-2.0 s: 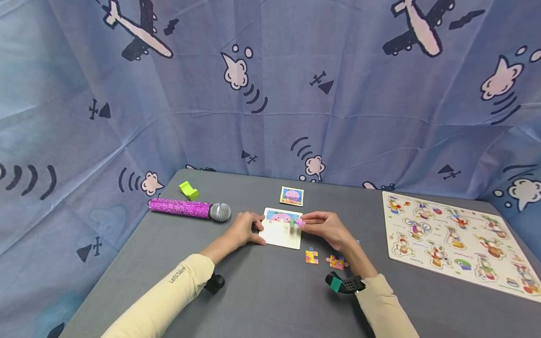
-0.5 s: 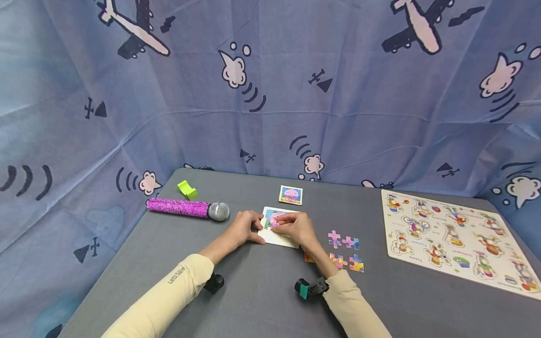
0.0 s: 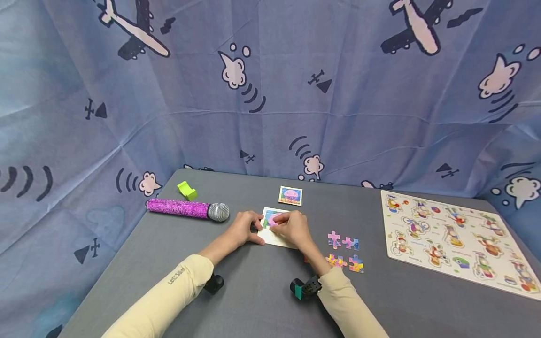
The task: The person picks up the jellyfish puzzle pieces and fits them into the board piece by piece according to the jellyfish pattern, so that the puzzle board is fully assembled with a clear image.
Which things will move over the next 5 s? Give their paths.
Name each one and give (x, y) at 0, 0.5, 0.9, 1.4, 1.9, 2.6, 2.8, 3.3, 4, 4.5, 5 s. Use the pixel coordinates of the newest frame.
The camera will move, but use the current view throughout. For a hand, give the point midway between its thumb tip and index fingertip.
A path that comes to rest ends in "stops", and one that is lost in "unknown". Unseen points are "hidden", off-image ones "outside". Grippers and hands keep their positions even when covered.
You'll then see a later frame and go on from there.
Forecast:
pink and purple puzzle piece: (334, 239) (334, 239) (334, 239) (334, 239) (334, 239) (334, 239) (334, 240) (337, 226) (328, 228) (313, 226) (296, 225)
right hand: (282, 224) (285, 221) (289, 218) (315, 219) (342, 222) (347, 238) (347, 238) (350, 227) (343, 227) (325, 226) (311, 224)

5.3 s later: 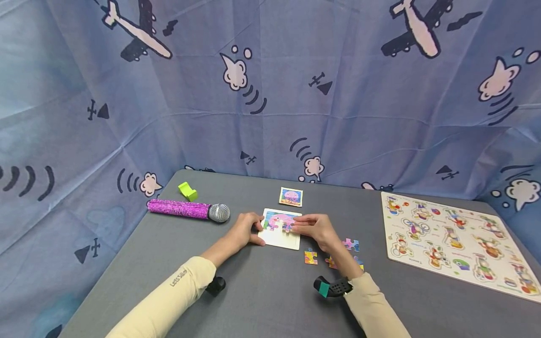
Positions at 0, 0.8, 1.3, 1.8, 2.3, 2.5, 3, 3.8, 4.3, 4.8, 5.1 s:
right hand: (303, 224) (293, 225) (293, 226) (293, 226) (292, 225) (292, 225) (291, 224) (291, 225) (299, 220) (322, 220) (339, 223)

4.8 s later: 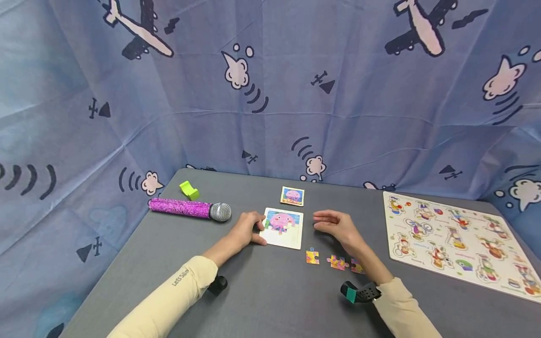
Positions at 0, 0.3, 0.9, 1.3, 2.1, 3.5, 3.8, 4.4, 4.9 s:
pink and blue puzzle piece: (353, 244) (353, 244) (353, 244) (352, 243) (357, 237) (324, 231) (317, 228) (301, 228) (293, 226)
right hand: (324, 220) (341, 223) (367, 235) (366, 244) (371, 238) (340, 230) (332, 227) (317, 228) (308, 227)

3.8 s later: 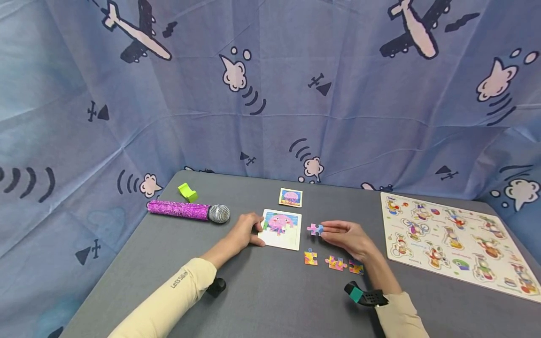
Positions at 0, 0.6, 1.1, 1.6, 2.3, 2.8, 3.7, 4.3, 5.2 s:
pink and blue puzzle piece: (315, 229) (299, 229) (291, 227) stops
yellow and orange corner puzzle piece: (310, 257) (310, 257) (310, 257) (310, 257) (310, 257) (310, 257) (310, 257) (312, 246) (284, 236)
right hand: (330, 228) (315, 229) (306, 228) (304, 228) (303, 226) (307, 225) (322, 256) (324, 248) (299, 237)

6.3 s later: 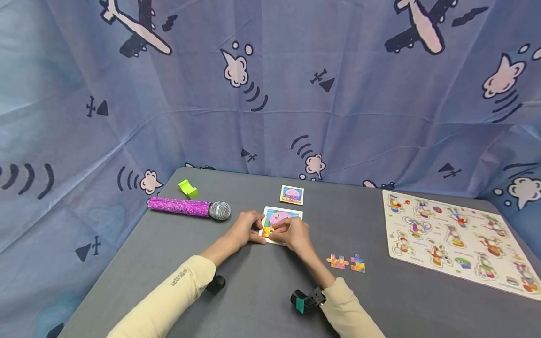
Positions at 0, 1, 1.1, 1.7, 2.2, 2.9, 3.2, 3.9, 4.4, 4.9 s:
orange and pink puzzle piece: (337, 262) (337, 262) (337, 262) (337, 262) (337, 262) (337, 262) (338, 262) (344, 243) (338, 244) (318, 242)
right hand: (281, 232) (280, 231) (279, 231) (291, 224) (325, 233) (350, 255) (349, 261) (357, 245) (350, 245) (332, 241)

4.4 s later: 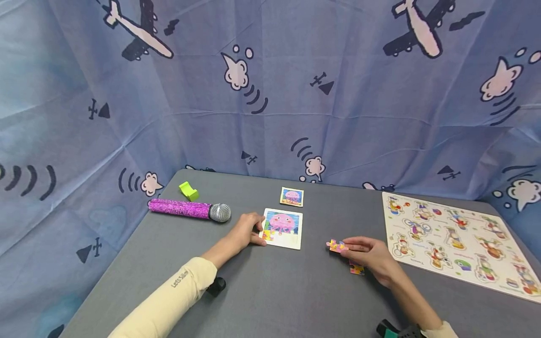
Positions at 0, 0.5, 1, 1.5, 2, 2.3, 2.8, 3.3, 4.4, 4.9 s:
orange and pink puzzle piece: (337, 246) (318, 243) (301, 241) (289, 238) (282, 235) stops
right hand: (350, 247) (332, 243) (315, 240) (305, 238) (295, 235) (293, 236) (293, 237) (292, 236) (328, 232) (355, 241)

